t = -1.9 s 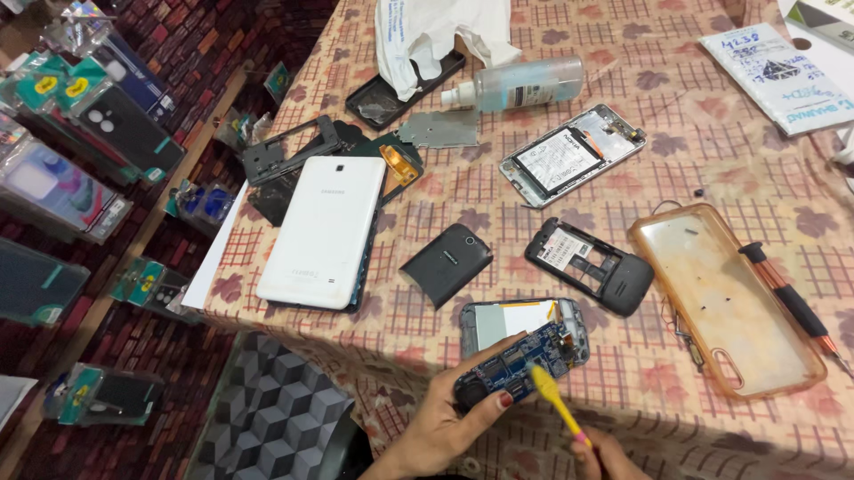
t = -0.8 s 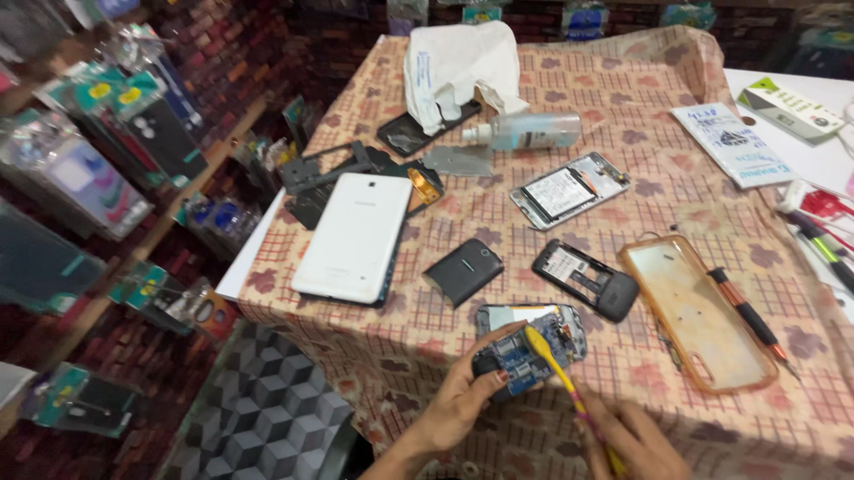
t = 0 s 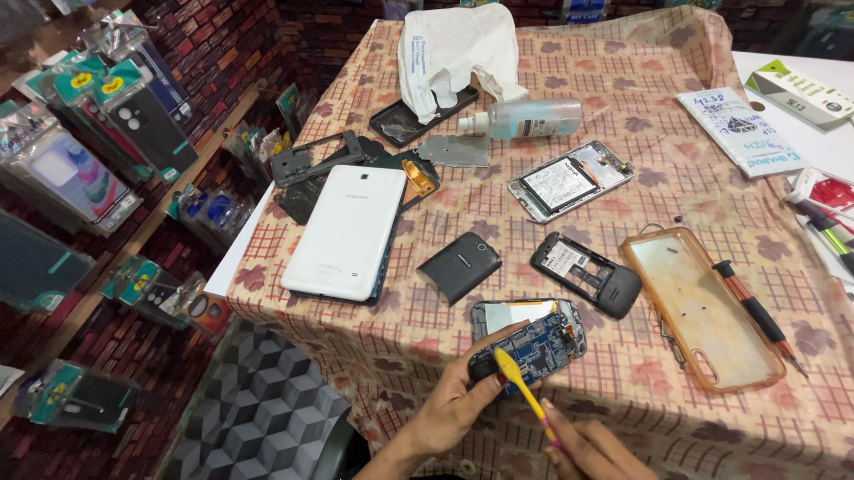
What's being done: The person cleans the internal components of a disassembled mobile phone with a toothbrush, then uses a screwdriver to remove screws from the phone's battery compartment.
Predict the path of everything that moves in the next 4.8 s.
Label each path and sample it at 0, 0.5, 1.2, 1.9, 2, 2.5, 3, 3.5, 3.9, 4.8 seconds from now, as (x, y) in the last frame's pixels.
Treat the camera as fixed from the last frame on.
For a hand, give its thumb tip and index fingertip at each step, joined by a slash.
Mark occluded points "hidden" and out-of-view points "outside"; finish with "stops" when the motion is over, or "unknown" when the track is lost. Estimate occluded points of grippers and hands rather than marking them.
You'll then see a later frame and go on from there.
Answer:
yellow and pink toothbrush: (540, 415) (547, 412) (561, 394) (589, 426) (582, 414) (559, 383) (609, 367) (594, 387) (595, 391) (590, 428)
blue phone circuit board: (524, 353) (526, 350) (533, 354) (537, 351) (537, 350) (543, 349) (538, 348) (537, 345) (534, 352) (539, 343)
left hand: (502, 377)/(519, 332) (503, 374)/(520, 330) (510, 377)/(529, 330) (512, 373)/(535, 325) (514, 370)/(532, 327) (521, 376)/(540, 331) (518, 368)/(535, 320) stops
right hand: (551, 443)/(550, 406) (560, 442)/(556, 403) (586, 428)/(572, 391) (606, 450)/(594, 414) (605, 444)/(592, 404) (581, 413)/(575, 377) (621, 397)/(625, 365) (606, 406)/(609, 380) (611, 421)/(618, 397) (582, 448)/(593, 417)

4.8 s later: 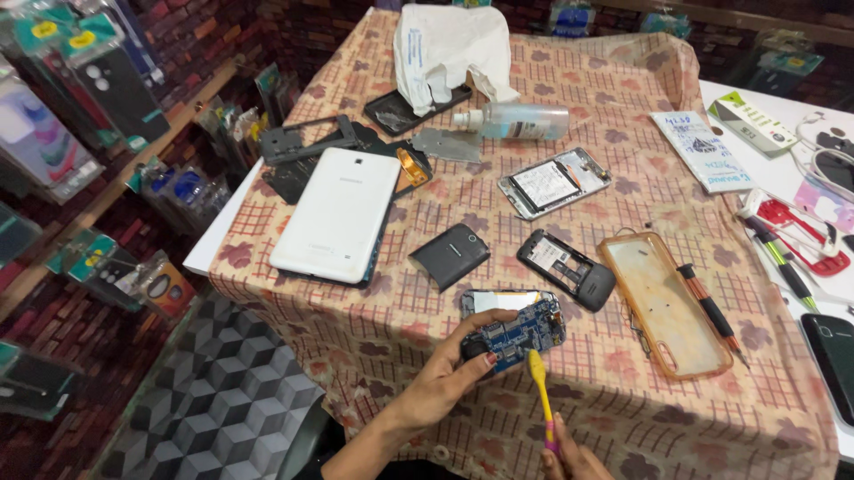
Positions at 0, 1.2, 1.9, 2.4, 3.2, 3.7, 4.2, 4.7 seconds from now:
yellow and pink toothbrush: (548, 421) (567, 411) (540, 432) (524, 438) (551, 421) (560, 414) (548, 420) (549, 419)
right hand: (540, 440)/(552, 411) (568, 446)/(574, 416) (546, 446)/(550, 412) (543, 451)/(544, 427) (553, 445)/(554, 421) (566, 442)/(570, 420) (559, 451)/(563, 420) (559, 449)/(563, 418)

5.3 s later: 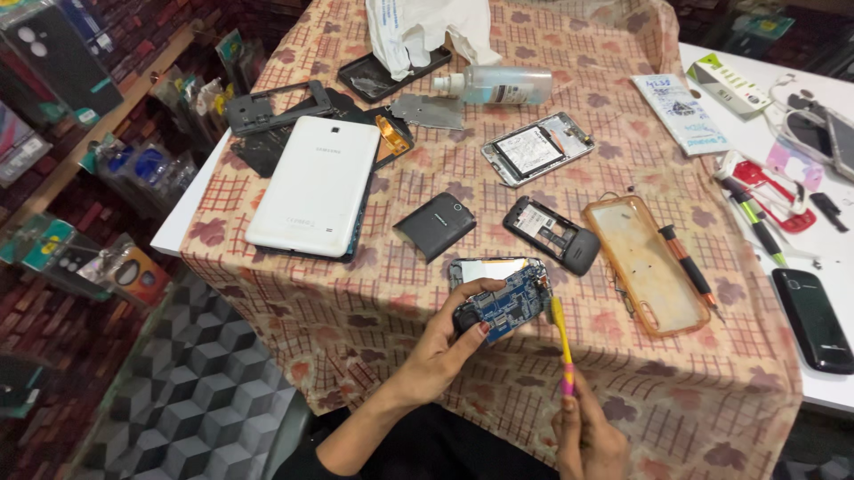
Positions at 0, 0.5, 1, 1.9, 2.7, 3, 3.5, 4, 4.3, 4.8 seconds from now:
yellow and pink toothbrush: (567, 364) (558, 365) (534, 375) (548, 346) (584, 346) (580, 346) (575, 336) (571, 382) (571, 372) (555, 379)
right hand: (565, 409)/(570, 379) (560, 400)/(568, 372) (539, 401)/(544, 369) (554, 373)/(557, 335) (596, 377)/(600, 340) (589, 375)/(594, 337) (581, 368)/(588, 328) (569, 417)/(584, 381) (568, 402)/(581, 371) (561, 400)/(568, 372)

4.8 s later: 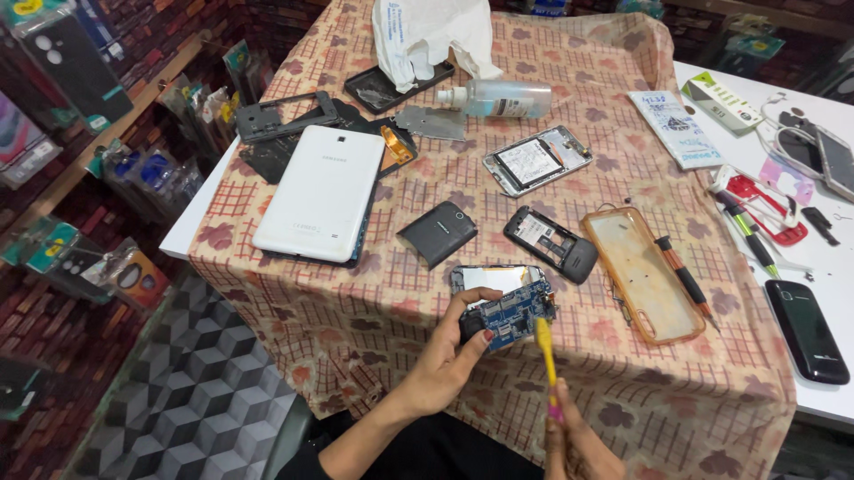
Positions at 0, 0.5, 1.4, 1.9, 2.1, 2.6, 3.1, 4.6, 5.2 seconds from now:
yellow and pink toothbrush: (552, 388) (547, 360) (531, 366) (535, 368) (540, 392) (541, 387) (520, 386) (534, 394) (543, 366)
right hand: (559, 409)/(566, 382) (550, 387)/(555, 349) (541, 391)/(546, 356) (547, 396)/(548, 362) (546, 409)/(547, 381) (547, 405)/(552, 379) (535, 410)/(536, 377) (536, 413)/(541, 387) (542, 394)/(543, 361)

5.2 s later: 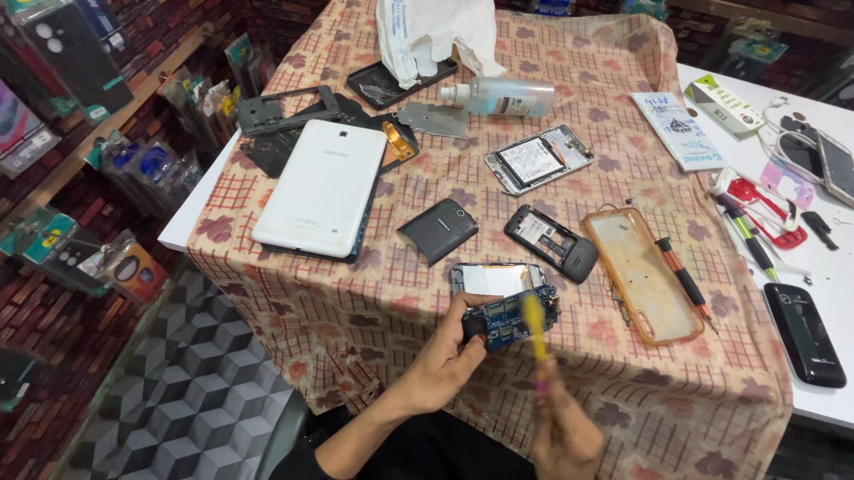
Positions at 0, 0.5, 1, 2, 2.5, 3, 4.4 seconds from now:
yellow and pink toothbrush: (540, 365) (537, 361) (525, 377) (642, 282) stops
blue phone circuit board: (510, 321) (509, 318) (507, 320) (475, 291) (535, 268) (518, 276) (497, 298)
phone display frame with white backing: (496, 283) (496, 283) (496, 283) (504, 292) (502, 291) (501, 295) (499, 300)
left hand: (481, 345)/(497, 300) (481, 343)/(498, 299) (478, 345)/(496, 300) (454, 325)/(444, 261) (458, 317)/(447, 257) (456, 319)/(446, 263) (452, 318)/(452, 290)
right hand: (539, 394)/(541, 361) (542, 389)/(548, 351) (540, 397)/(546, 363) (561, 353)/(560, 282) (550, 309)/(555, 233) (539, 309)/(546, 240) (541, 330)/(542, 247)

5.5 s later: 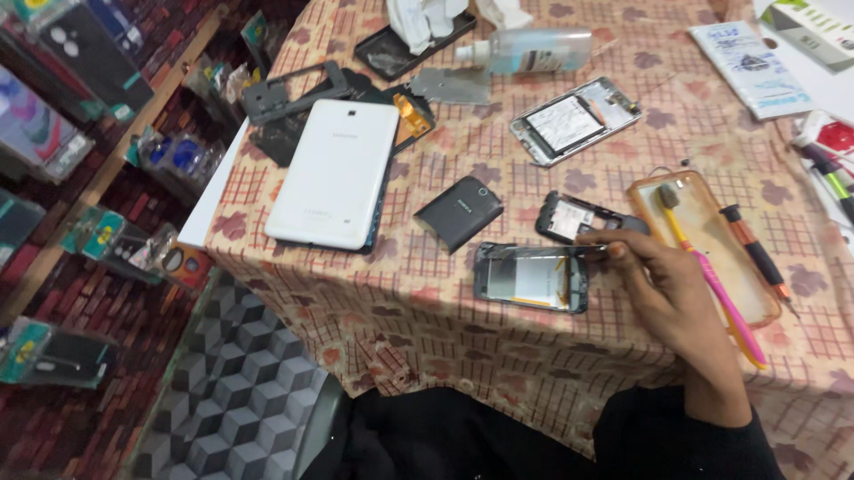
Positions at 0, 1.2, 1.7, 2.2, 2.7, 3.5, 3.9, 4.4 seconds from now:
blue phone circuit board: (547, 252) (574, 251) (608, 374) (531, 316) (576, 268) (538, 277) stops
right hand: (611, 248)/(588, 238) (647, 231)/(619, 226) (623, 289)/(588, 301) (593, 352)/(569, 284) (596, 323)/(602, 238) (578, 320)/(569, 246) (579, 323)/(571, 259) (577, 314)/(572, 254)

